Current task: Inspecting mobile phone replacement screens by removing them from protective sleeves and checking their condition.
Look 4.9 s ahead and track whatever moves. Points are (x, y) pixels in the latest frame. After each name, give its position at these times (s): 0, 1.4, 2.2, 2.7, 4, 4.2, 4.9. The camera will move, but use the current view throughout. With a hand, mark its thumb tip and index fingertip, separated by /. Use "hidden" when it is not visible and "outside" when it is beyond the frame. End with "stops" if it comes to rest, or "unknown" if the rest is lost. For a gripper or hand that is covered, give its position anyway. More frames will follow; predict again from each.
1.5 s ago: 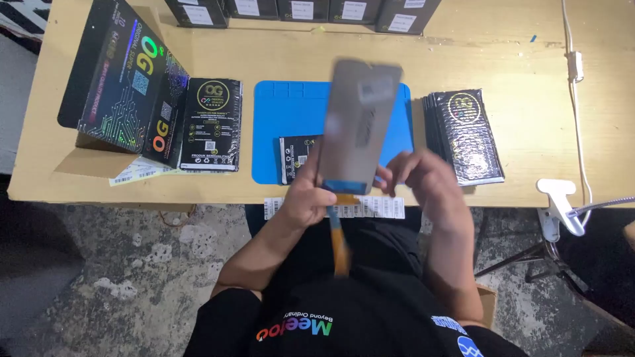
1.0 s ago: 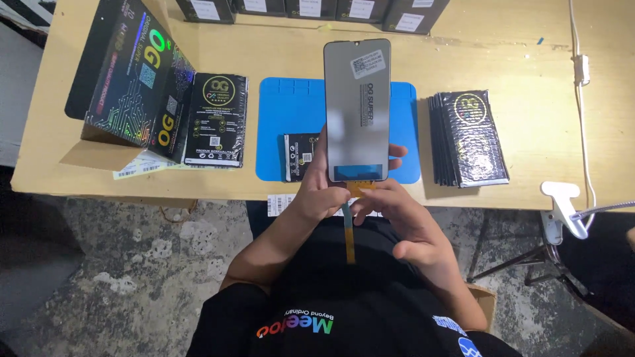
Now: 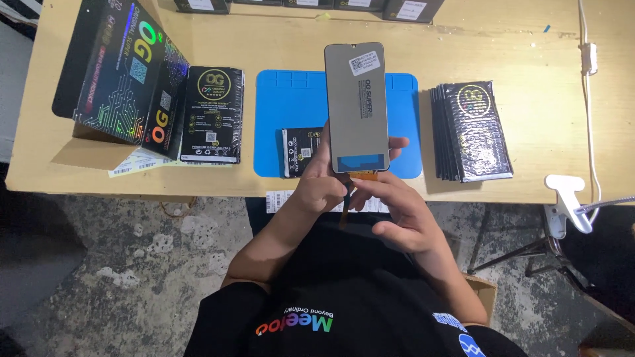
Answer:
phone replacement screen with flex cable: (357, 109) (371, 130) (380, 136) (383, 140) (396, 155) (406, 168) (409, 162)
clear protective film with OG logo: hidden hidden hidden hidden (396, 155) (406, 168) (409, 166)
left hand: (350, 190)/(354, 101) (372, 203)/(368, 134) (371, 188)/(373, 148) (376, 194)/(378, 147) (372, 202)/(373, 202) (373, 207)/(371, 212) (386, 213)/(384, 211)
right hand: (377, 231)/(356, 182) (367, 219)/(370, 182) (373, 208)/(376, 177) (385, 222)/(377, 193) (408, 174)/(404, 156) (453, 156)/(451, 140) (416, 155)/(419, 158)

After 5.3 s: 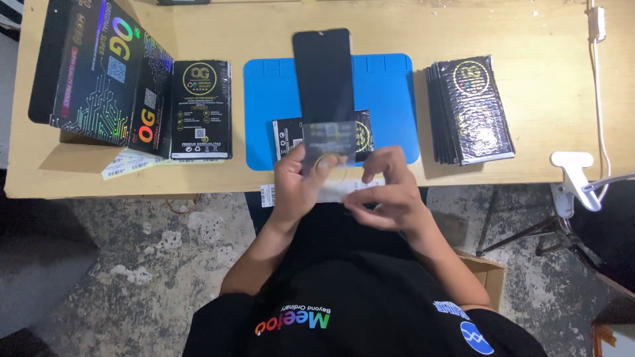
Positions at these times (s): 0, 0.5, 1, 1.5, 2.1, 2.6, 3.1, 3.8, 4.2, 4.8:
phone replacement screen with flex cable: (326, 97) (307, 89) (312, 90) (325, 91) (361, 112) (388, 124) (385, 117) (377, 119) (375, 119) (375, 130)
clear protective film with OG logo: (332, 167) (298, 192) (297, 192) (296, 197) (381, 161) (394, 167) (394, 180) (391, 180) (378, 177) (376, 131)
left hand: (337, 156)/(337, 150) (293, 147)/(312, 145) (291, 144)/(324, 148) (326, 168)/(313, 148) (347, 175)/(343, 148) (343, 172)/(351, 139) (326, 154)/(314, 97) (317, 164)/(314, 112) (308, 154)/(303, 107) (307, 146)/(313, 108)
right hand: (345, 205)/(347, 202) (283, 249)/(285, 248) (279, 244)/(275, 247) (293, 256)/(293, 258) (455, 157)/(450, 160) (475, 156)/(469, 161) (472, 164)/(465, 166) (446, 163)/(447, 166) (441, 174)/(443, 177) (451, 141)/(450, 145)

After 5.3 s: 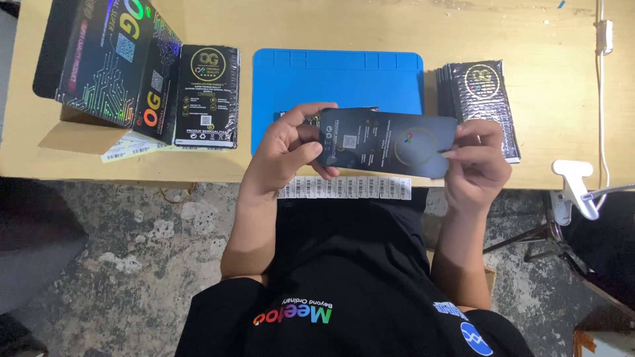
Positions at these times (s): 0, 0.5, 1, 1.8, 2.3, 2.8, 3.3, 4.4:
phone replacement screen with flex cable: (385, 142) (380, 151) (383, 157) (381, 159) (372, 162) (376, 163) (375, 175) (369, 151)
clear protective film with OG logo: (386, 143) (380, 151) (383, 157) (381, 137) (377, 140) (380, 143) (384, 165) (376, 157)
left hand: (320, 148)/(335, 110) (317, 146)/(338, 126) (320, 134)/(338, 141) (323, 138)/(338, 144) (313, 138)/(330, 139) (317, 137)/(333, 134) (333, 151)/(343, 147) (318, 134)/(327, 141)
right hand: (450, 149)/(450, 159) (443, 173)/(444, 171) (445, 164)/(445, 163) (454, 131)/(453, 134) (444, 136)/(445, 139) (450, 141)/(451, 145) (458, 158)/(459, 167) (456, 158)/(439, 171)

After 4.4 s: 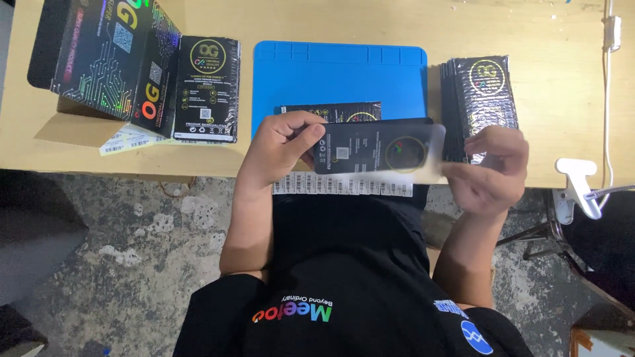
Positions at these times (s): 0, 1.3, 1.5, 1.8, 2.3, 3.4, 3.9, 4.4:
phone replacement screen with flex cable: (373, 146) (415, 112) (408, 84) (400, 85) (413, 98) (430, 116) (426, 111) (413, 101)
clear protective film with OG logo: (380, 152) (415, 112) (408, 84) (400, 85) (413, 98) (430, 116) (426, 111) (413, 101)
left hand: (322, 127)/(331, 134) (360, 155)/(360, 137) (364, 145)/(359, 120) (384, 151)/(372, 128) (393, 164)/(380, 138) (402, 169)/(390, 150) (398, 168)/(389, 148) (395, 158)/(384, 141)
right hand: (462, 154)/(445, 167) (484, 156)/(505, 93) (459, 152)/(473, 96) (382, 164)/(388, 124) (399, 148)/(400, 130) (443, 130)/(440, 111) (478, 117)/(428, 101) (425, 125)/(409, 134)

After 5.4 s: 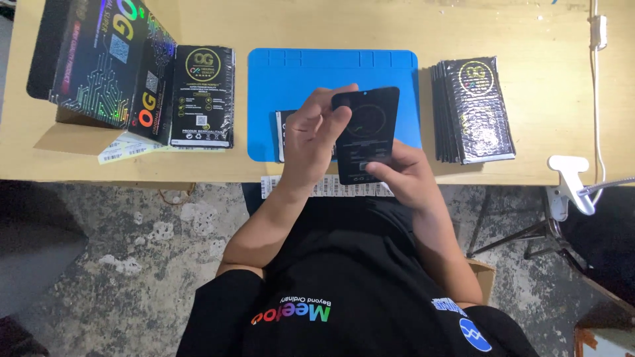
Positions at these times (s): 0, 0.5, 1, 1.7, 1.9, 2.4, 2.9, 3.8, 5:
phone replacement screen with flex cable: (365, 136) (355, 143) (344, 151) (342, 152) (349, 150) (395, 101) (343, 88) (329, 89) (348, 92)
clear protective film with OG logo: (365, 136) (355, 143) (344, 151) (342, 152) (349, 150) (395, 101) hidden hidden hidden
left hand: (342, 109)/(354, 90) (319, 105)/(339, 76) (344, 120)/(343, 116) (346, 125)/(345, 120) (324, 109)/(338, 80) (381, 162)/(378, 103) (340, 142)/(326, 89) (336, 174)/(324, 89) (343, 176)/(334, 95)
right hand: (365, 165)/(363, 153) (359, 170)/(355, 158) (356, 173)/(350, 167) (357, 174)/(351, 168) (357, 172)/(353, 168) (376, 164)/(380, 126) (350, 175)/(341, 162) (359, 191)/(342, 171) (448, 228)/(409, 199)

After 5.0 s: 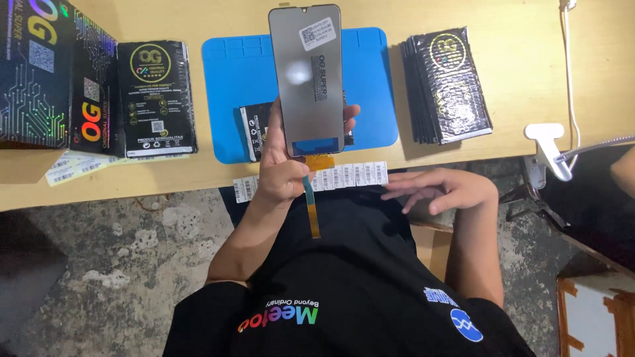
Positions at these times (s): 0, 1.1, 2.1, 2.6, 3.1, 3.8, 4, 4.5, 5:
phone replacement screen with flex cable: (309, 81) (348, 99) (344, 104) (348, 109) (346, 108) (296, 84) (306, 84) (368, 93) (424, 81)
clear protective film with OG logo: hidden hidden hidden hidden hidden hidden hidden (368, 93) (424, 81)
small white barcode sticker: (382, 173) (339, 121) (326, 124) (334, 121) (330, 114) (290, 97) (303, 100) hidden hidden
left hand: (315, 171)/(295, 86) (329, 162)/(324, 114) (328, 161)/(327, 117) (335, 161)/(331, 120) (330, 164)/(321, 115) (285, 146)/(290, 90) (303, 152)/(304, 89) (360, 160)/(361, 104) (308, 157)/(294, 93)
right hand: (428, 211)/(388, 185) (330, 124)/(356, 140) (313, 124)/(345, 141) (356, 105)/(413, 78) (352, 110)/(455, 31) (410, 187)/(356, 154) (384, 166)/(357, 122) (359, 134)/(351, 101) (407, 121)/(437, 63)

